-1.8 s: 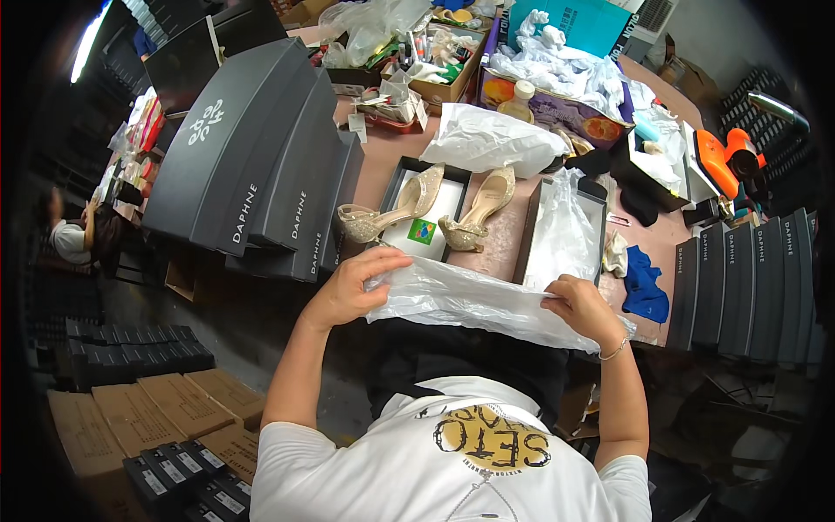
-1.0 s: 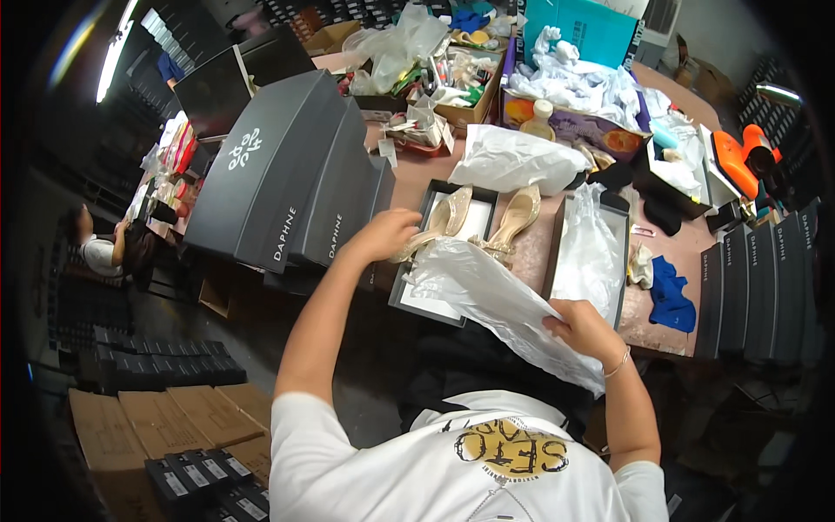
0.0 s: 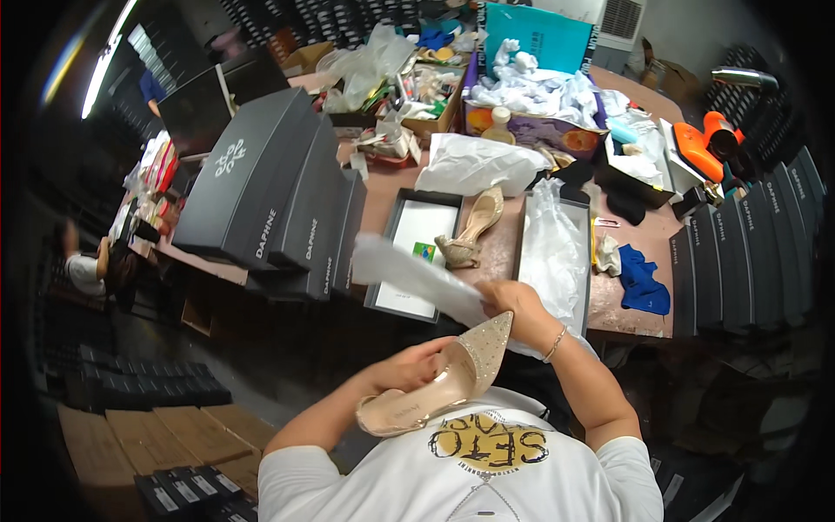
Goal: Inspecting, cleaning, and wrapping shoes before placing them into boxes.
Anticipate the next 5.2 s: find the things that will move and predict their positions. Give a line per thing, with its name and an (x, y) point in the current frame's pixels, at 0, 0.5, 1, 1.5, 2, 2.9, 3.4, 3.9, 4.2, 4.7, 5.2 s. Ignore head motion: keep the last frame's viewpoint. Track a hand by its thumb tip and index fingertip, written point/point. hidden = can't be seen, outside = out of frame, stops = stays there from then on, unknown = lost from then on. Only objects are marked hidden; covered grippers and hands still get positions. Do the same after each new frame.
gold glitter high-heeled shoe: (446, 384) (467, 391) (459, 373) (450, 372) (446, 367) (440, 388) (449, 386) (476, 378) (473, 389) (472, 381) (479, 361)
translucent white wrapping sheet: (444, 290) (451, 293) (443, 308) (445, 301) (440, 297) (492, 330) (486, 331) (472, 288) (472, 297) (465, 305) (464, 296)
left hand: (438, 365)/(460, 348) (465, 337)/(468, 323) (458, 348)/(468, 323) (457, 354)/(467, 333) (450, 344)/(462, 319) (466, 335)/(462, 304) (468, 332)/(468, 294) (465, 315)/(450, 286) (467, 315)/(458, 281) (465, 315)/(453, 275) (468, 326)/(442, 273)
right hand: (487, 308)/(480, 293) (505, 340)/(509, 337) (512, 331)/(507, 326) (512, 314)/(501, 305) (499, 317)/(492, 261) (488, 373)/(482, 361) (517, 294)/(522, 296) (460, 322)/(462, 314) (461, 363)/(454, 338) (478, 362)/(472, 343) (475, 322)/(477, 286)

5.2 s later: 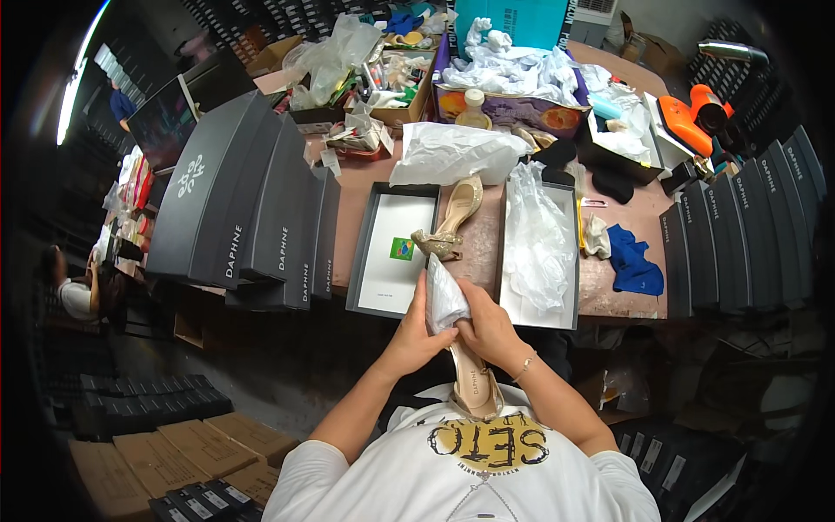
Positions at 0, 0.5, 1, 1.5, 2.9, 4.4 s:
gold glitter high-heeled shoe: (467, 361) (461, 351) (379, 299) (390, 229) stops
translucent white wrapping sheet: (445, 298) (458, 290) (364, 239) (404, 200) stops
translucent white wrapping sheet: (538, 238) (538, 238) (538, 238) (536, 242) (463, 305) (466, 279)
left hand: (453, 325)/(423, 271) (451, 313)/(438, 269) (365, 258)/(342, 218) (503, 245)/(527, 186) (350, 284)/(352, 285) (356, 274)/(371, 253)
right hand: (461, 319)/(460, 282) (481, 325)/(482, 282) (479, 287)/(501, 242) (545, 248)/(544, 239) (578, 291)/(584, 281) (580, 289)/(583, 282)

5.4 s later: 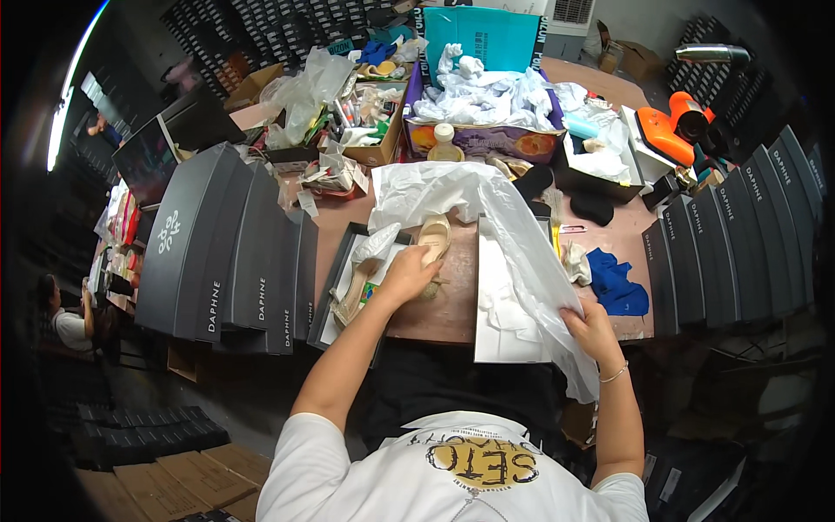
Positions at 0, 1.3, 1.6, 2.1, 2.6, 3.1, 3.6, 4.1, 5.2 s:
gold glitter high-heeled shoe: (431, 248) (459, 410) (460, 404) (456, 397) (418, 417) (420, 421) (417, 407) (430, 408) (449, 406)
translucent white wrapping sheet: (532, 268) (431, 347) (440, 338) (438, 361) (463, 393) (457, 402) (467, 385) (479, 342) (446, 324)
left hand: (439, 264)/(428, 250) (450, 368)/(456, 357) (469, 387)/(476, 368) (457, 383)/(465, 373) (448, 368)/(458, 337) (438, 392)/(451, 364) (437, 367)/(447, 338) (442, 359)/(449, 327) (433, 348)/(430, 323)
right hand: (562, 313)/(559, 311) (494, 382)/(489, 369) (510, 360)/(504, 358) (521, 342)/(512, 339) (481, 384)/(449, 363) (503, 370)/(489, 357) (489, 380)/(469, 357) (463, 377)/(464, 369) (435, 354)/(437, 348)

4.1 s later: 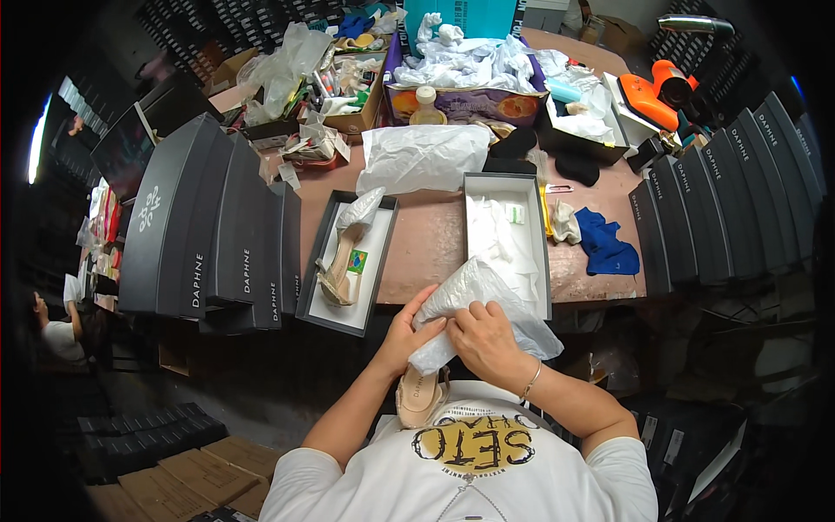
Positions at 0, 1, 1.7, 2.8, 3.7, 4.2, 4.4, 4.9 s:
gold glitter high-heeled shoe: (428, 372) (448, 369) (445, 378) (440, 349) (423, 298) (427, 290) (457, 265) (607, 293)
translucent white wrapping sheet: (472, 303) (437, 287) (429, 314) (431, 286) (384, 244) (394, 246) (432, 232) (627, 254)
left hand: (435, 322)/(440, 290) (425, 313)/(420, 289) (429, 317)/(413, 283) (426, 305)/(408, 260) (393, 251)/(353, 210) (403, 255)/(364, 216) (440, 250)/(416, 195) (504, 271)/(506, 267)
right hand: (458, 339)/(459, 331) (427, 318)/(429, 311) (440, 370)/(434, 352) (453, 319)/(451, 278) (455, 337)/(443, 313) (442, 353)/(442, 306) (432, 350)/(441, 287) (581, 334)/(605, 284)

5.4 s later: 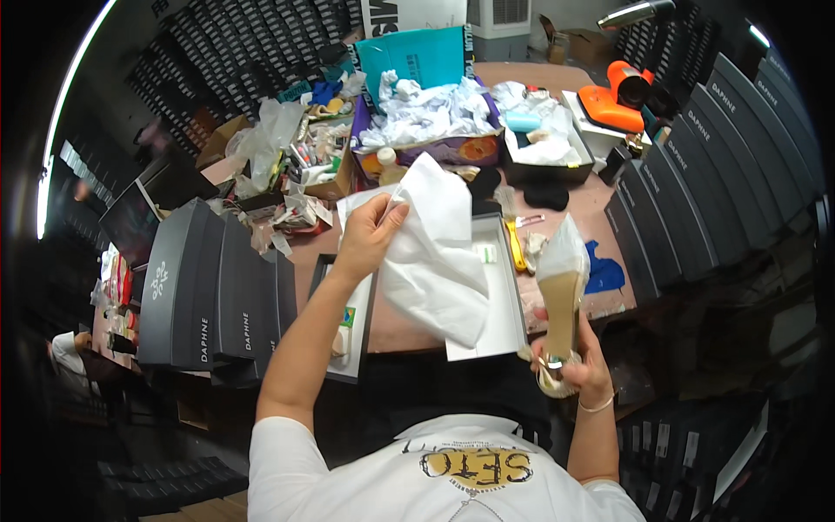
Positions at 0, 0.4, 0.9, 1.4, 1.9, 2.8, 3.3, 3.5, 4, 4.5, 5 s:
gold glitter high-heeled shoe: (561, 307) (492, 282) (470, 290) (470, 290) (470, 290) (448, 286) (450, 358) (426, 342) (428, 392) (444, 328) (447, 322)
translucent white wrapping sheet: (564, 251) (492, 241) (482, 245) (472, 248) (463, 252) (468, 250) (431, 302) (410, 293) (403, 346) hidden hidden
white fabric dust bag: (433, 254) (416, 263) (428, 253) (426, 300) (422, 314) (365, 302) (388, 288) (383, 272) (392, 284) (402, 311) (419, 314)
left hand: (407, 205)/(404, 216) (413, 208)/(414, 216) (406, 222)/(413, 200) (387, 324)/(384, 312) (391, 330)/(397, 306) (359, 304)/(362, 292) (378, 271)/(374, 266) (396, 290)/(395, 280) (369, 271)/(366, 277) (394, 289)/(393, 279) (413, 296)/(412, 287)
right hand: (566, 369)/(556, 300) (498, 337)/(493, 280) (425, 278)/(429, 258) (452, 276)/(441, 281) (411, 293)/(420, 302) (451, 334)/(470, 302) (557, 357)/(506, 340) (515, 317)/(475, 315) (551, 372)/(484, 370) (525, 312)/(486, 312) (526, 311)/(486, 311)

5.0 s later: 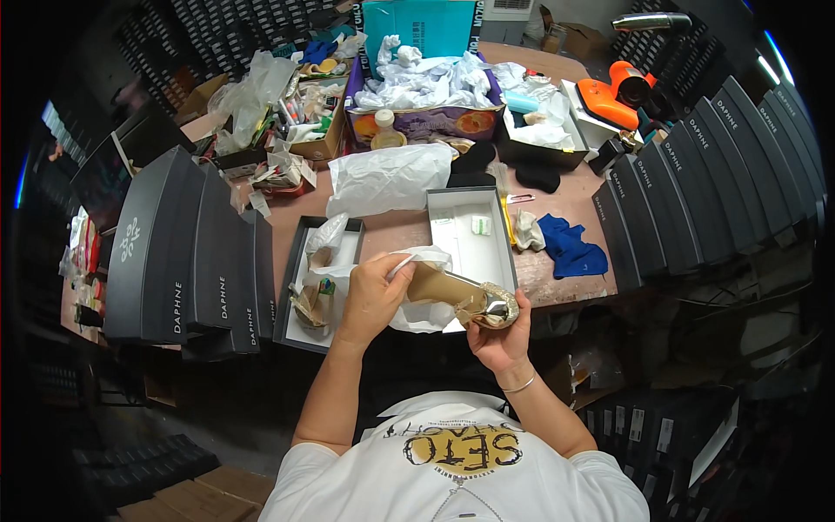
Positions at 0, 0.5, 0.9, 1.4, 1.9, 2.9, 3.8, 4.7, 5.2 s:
gold glitter high-heeled shoe: (457, 292) (480, 311) hidden hidden hidden hidden hidden hidden hidden
white fabric dust bag: (415, 284) (423, 257) (432, 243) (412, 273) (515, 286) (474, 286) (474, 256) (445, 269) (445, 269)
white fabric dust bag: (390, 179) (390, 179) (390, 179) (390, 179) (390, 179) (390, 179) (392, 180) (424, 216) (408, 318)
left hand: (414, 264)/(411, 256) (462, 310)/(480, 288) (459, 321)/(472, 301) (376, 304)/(391, 292) (460, 354)/(477, 310) (493, 249)/(497, 250) (348, 180)/(338, 170) (410, 266)/(396, 225) (374, 321)/(374, 310)
right hand: (522, 288)/(481, 286) (458, 304)/(443, 286) (456, 277)/(430, 261) (405, 309)/(395, 282) (536, 288)/(501, 278) (467, 295)/(482, 293) (472, 245)/(478, 222) (446, 251)/(439, 225) (372, 333)/(365, 314)

